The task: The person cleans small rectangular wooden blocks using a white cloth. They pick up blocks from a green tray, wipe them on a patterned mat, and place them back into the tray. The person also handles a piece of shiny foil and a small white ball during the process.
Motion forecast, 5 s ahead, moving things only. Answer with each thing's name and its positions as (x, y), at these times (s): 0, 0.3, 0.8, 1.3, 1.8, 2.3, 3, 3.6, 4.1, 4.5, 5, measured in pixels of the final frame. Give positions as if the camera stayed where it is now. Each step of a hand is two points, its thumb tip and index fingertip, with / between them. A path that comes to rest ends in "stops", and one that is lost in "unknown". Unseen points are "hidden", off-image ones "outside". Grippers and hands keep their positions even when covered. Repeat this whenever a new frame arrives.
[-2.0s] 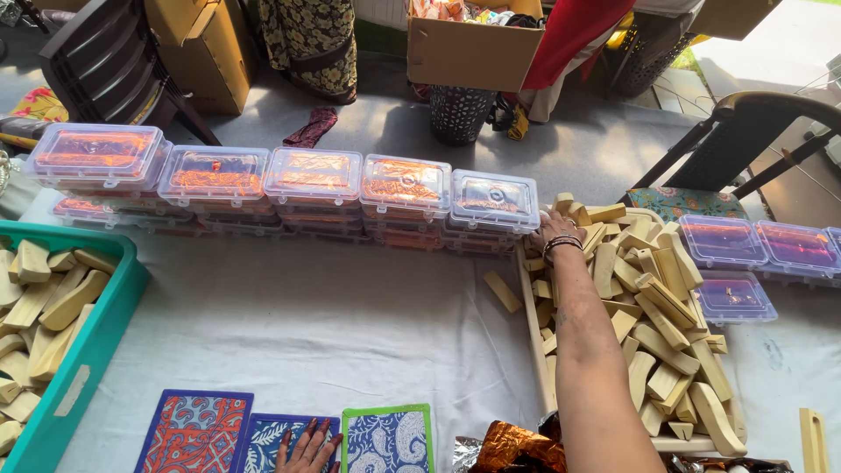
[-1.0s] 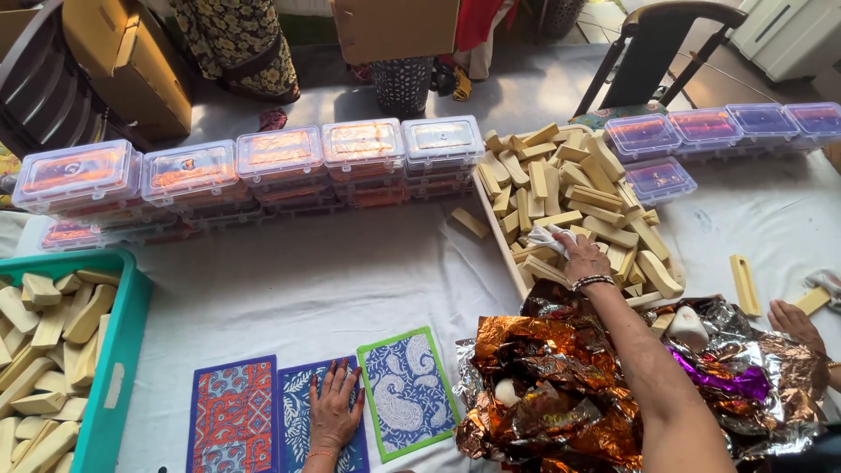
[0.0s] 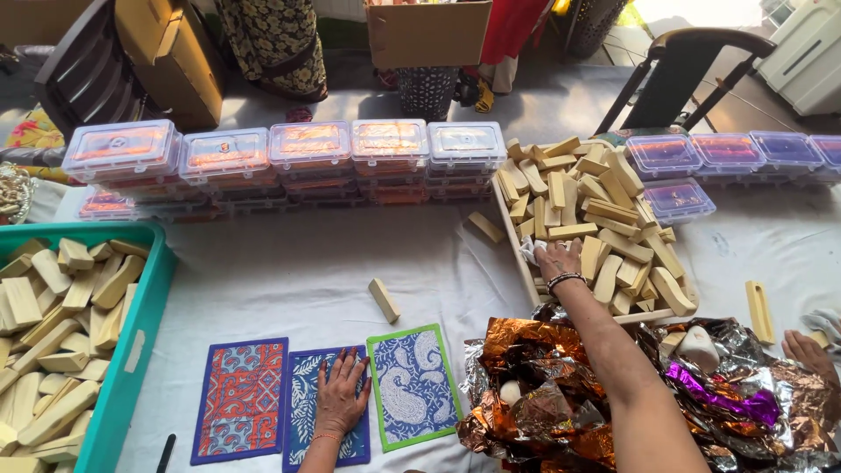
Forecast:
white cloth: (532, 250) (524, 247) (415, 315) (427, 374) (430, 373) (387, 363) (423, 377) (406, 367) (413, 377) (382, 378) (408, 350)
small rectangular wooden block: hidden hidden (399, 349) (404, 358) (405, 365) (367, 400) (382, 390) (378, 394) (381, 392) (380, 380) (382, 390)
left hand: (369, 379)/(368, 355) (368, 379)/(365, 357) (365, 377)/(355, 348) (393, 388)/(391, 350) (391, 372)/(390, 358) (360, 419)/(360, 392) (360, 410)/(356, 395) (361, 411)/(357, 394) (361, 409)/(363, 386) (377, 386)/(375, 386) (366, 388)/(375, 400)
right hand: (546, 258)/(539, 255) (538, 266)/(537, 246) (427, 329)/(421, 309) (412, 409)/(429, 380) (419, 401)/(431, 379) (391, 376)/(401, 360) (428, 377)/(438, 369) (416, 378)/(425, 364) (399, 421)/(425, 390) (387, 398)/(394, 376) (409, 354)/(411, 356)

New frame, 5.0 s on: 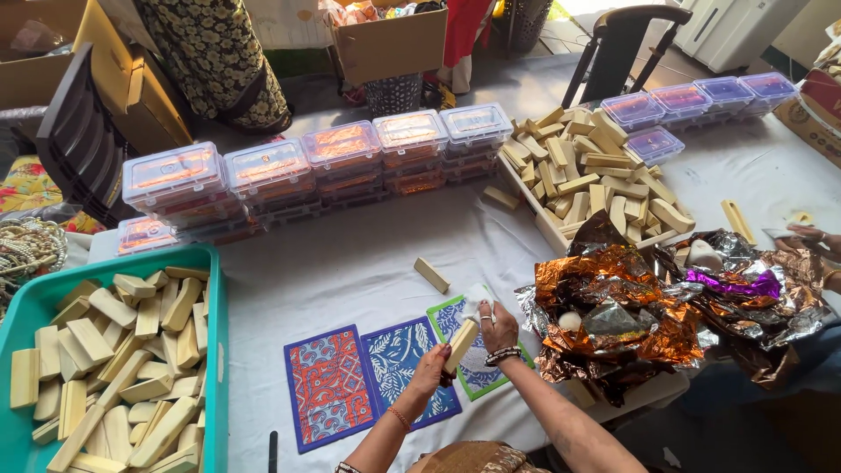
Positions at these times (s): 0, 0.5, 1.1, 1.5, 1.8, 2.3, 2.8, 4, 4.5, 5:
white cloth: (476, 304) (457, 318) (464, 337) (457, 356) (459, 329) (433, 344) (444, 296) (462, 344) (452, 335) (434, 341)
small rectangular wooden block: (431, 275) (431, 275) (431, 275) (431, 275) (431, 275) (431, 275) (429, 272) (443, 342) (446, 352) (446, 341)
small rectangular wooden block: (460, 344) (455, 363) (461, 355) (449, 370) (452, 355) (446, 364) (418, 339) (407, 351) stops
left hand: (447, 345)/(455, 356) (450, 353)/(459, 359) (456, 373)/(447, 347) (454, 387)/(449, 342) (451, 375)/(435, 348) (446, 350)/(455, 366) (417, 357)/(404, 344) (444, 349)/(439, 338) (440, 344)/(444, 351) (443, 346)/(452, 349)
right hand: (479, 305)/(478, 309) (465, 322)/(466, 317) (452, 352)/(455, 346) (442, 370)/(457, 362) (468, 322)/(471, 325) (449, 334)/(446, 329) (441, 287)/(444, 270) (453, 351)/(448, 337) (450, 324)/(449, 322) (446, 335)/(444, 333)

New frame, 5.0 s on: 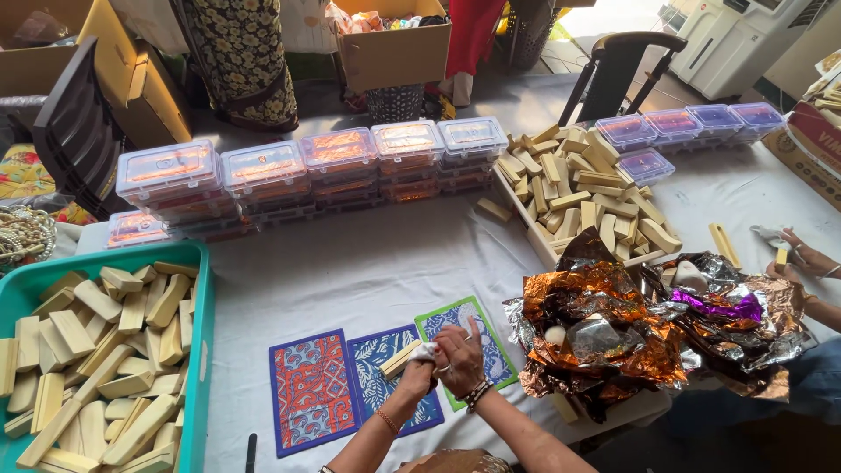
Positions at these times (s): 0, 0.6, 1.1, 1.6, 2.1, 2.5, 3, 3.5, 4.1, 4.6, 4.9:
white cloth: (426, 351) (452, 342) (455, 336) (417, 354) (433, 329) (438, 345) (417, 357) (428, 329) (447, 352) (435, 359) (452, 324)
small rectangular wooden block: (437, 351) (438, 339) (446, 366) (442, 347) (438, 331) (435, 337) (431, 344) (427, 352) (429, 334) (421, 362) (426, 343)
left hand: (434, 356)/(443, 360) (441, 365)/(430, 350) (439, 380)/(432, 353) (436, 359)/(440, 362) (430, 350)/(433, 347) (427, 364)/(421, 331) (433, 351)/(440, 361) (420, 345)/(431, 359) (431, 349)/(433, 346) (419, 369)/(419, 341) (429, 358)/(415, 343)
right hand: (438, 345)/(436, 343) (433, 350)/(435, 341) (443, 336)/(453, 344) (429, 353)/(429, 345) (437, 332)/(433, 333) (425, 350)/(434, 347) (426, 349)/(426, 340) (441, 331)/(439, 330) (445, 326)/(442, 335) (426, 376)/(425, 361) (436, 324)/(451, 316)

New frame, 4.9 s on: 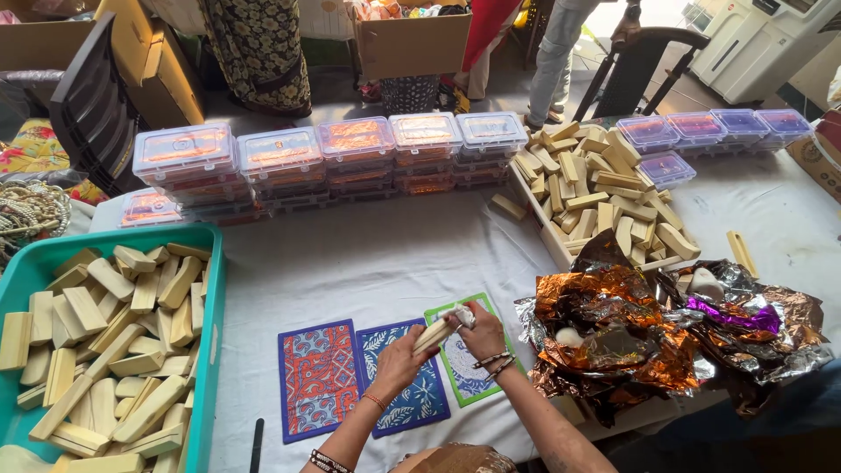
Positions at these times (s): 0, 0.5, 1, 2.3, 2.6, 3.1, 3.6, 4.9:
white cloth: (463, 317) (452, 334) (436, 341) (449, 339) (448, 361) (476, 316) (455, 333) (418, 345)
small rectangular wooden block: (436, 335) (440, 353) hidden (448, 337) (446, 337) (443, 338) (447, 351) (436, 380)
small rectangular wooden block: (408, 350) (408, 350) (408, 350) (408, 350) (408, 350) (408, 350) (408, 350) (444, 331)
left hand: (438, 350)/(425, 334) (437, 342)/(444, 366) (437, 352)/(445, 361) (444, 362)/(439, 348) (446, 376)/(441, 347) (441, 353)/(433, 344) (439, 345)/(445, 360) (425, 338)/(437, 341)
right hand: (447, 317)/(461, 308) (449, 319)/(452, 324) (436, 336)/(438, 330) (440, 346)/(442, 336) (436, 381)/(440, 368) (478, 310)/(480, 312) (453, 319)/(457, 322) (425, 349)/(425, 330)

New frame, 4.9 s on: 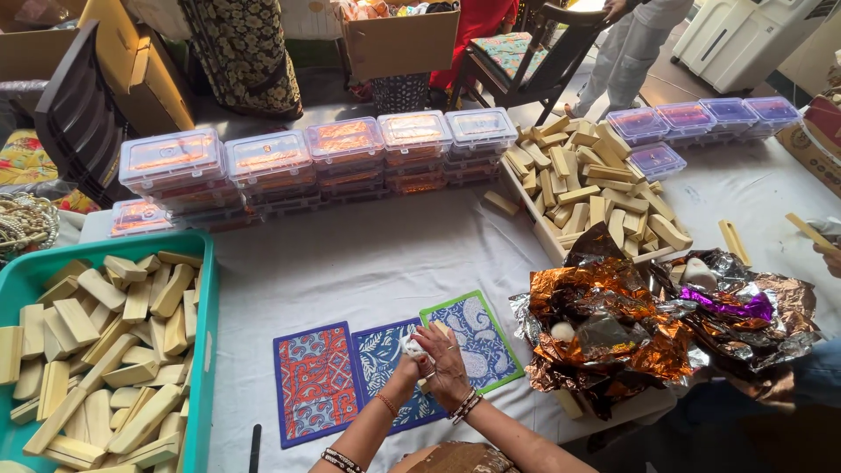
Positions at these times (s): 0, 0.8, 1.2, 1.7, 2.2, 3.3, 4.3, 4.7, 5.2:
white cloth: (414, 347) (455, 324) (448, 345) (451, 336) (417, 354) (457, 338) (418, 360) (470, 315) (447, 339)
small rectangular wooden block: (439, 332) (450, 359) (434, 333) (425, 344) (442, 325) (436, 339) (456, 337) (441, 343) (429, 335)
left hand: (421, 339)/(434, 341) (447, 343)/(454, 354) (424, 330)/(434, 333) (434, 340)/(429, 334) (433, 347)/(437, 347) (437, 350)/(436, 330) (432, 367)/(431, 361) (438, 356)/(430, 355) (437, 362)/(418, 323)
right hand: (421, 351)/(421, 332) (460, 314)/(457, 315) (443, 333)/(432, 335) (439, 336)/(445, 337) (425, 355)/(427, 334) (471, 320)/(453, 324) (415, 360)/(416, 341) (467, 312)/(466, 320) (443, 349)/(440, 343)

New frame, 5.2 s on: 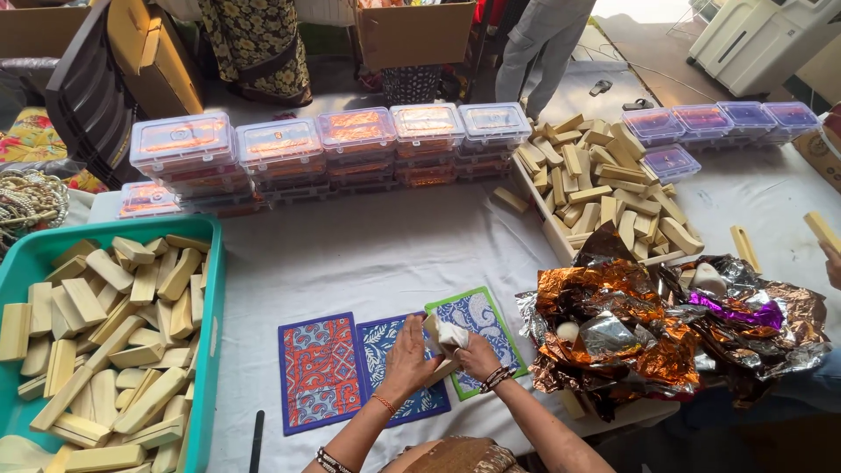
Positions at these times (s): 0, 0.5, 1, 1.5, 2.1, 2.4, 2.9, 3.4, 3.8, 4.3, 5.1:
white cloth: (452, 335) (468, 311) (457, 321) (451, 322) (464, 316) (424, 342) (422, 348) (463, 327) (444, 338) (465, 309) (422, 337)
small rectangular wooden block: (435, 331) (445, 346) (444, 349) (435, 333) (438, 342) (443, 336) (452, 326) (436, 334) (429, 332) (431, 338) (444, 318)
left hand: (442, 358)/(424, 319) (442, 359)/(430, 344) (435, 342)/(449, 348) (447, 362)/(436, 328) (435, 351)/(431, 340) (433, 347)/(439, 351) (429, 344)/(432, 348) (428, 332)/(436, 330) (430, 345)/(414, 315) (433, 348)/(426, 340) (425, 339)/(434, 345)
right hand: (447, 345)/(444, 339) (465, 320)/(470, 306) (450, 319)/(457, 322) (444, 331)/(441, 318) (456, 319)/(469, 319) (423, 349)/(418, 330) (427, 348)/(429, 330) (466, 315)/(453, 327) (434, 339)/(433, 342) (451, 319)/(459, 318) (422, 341)/(423, 323)

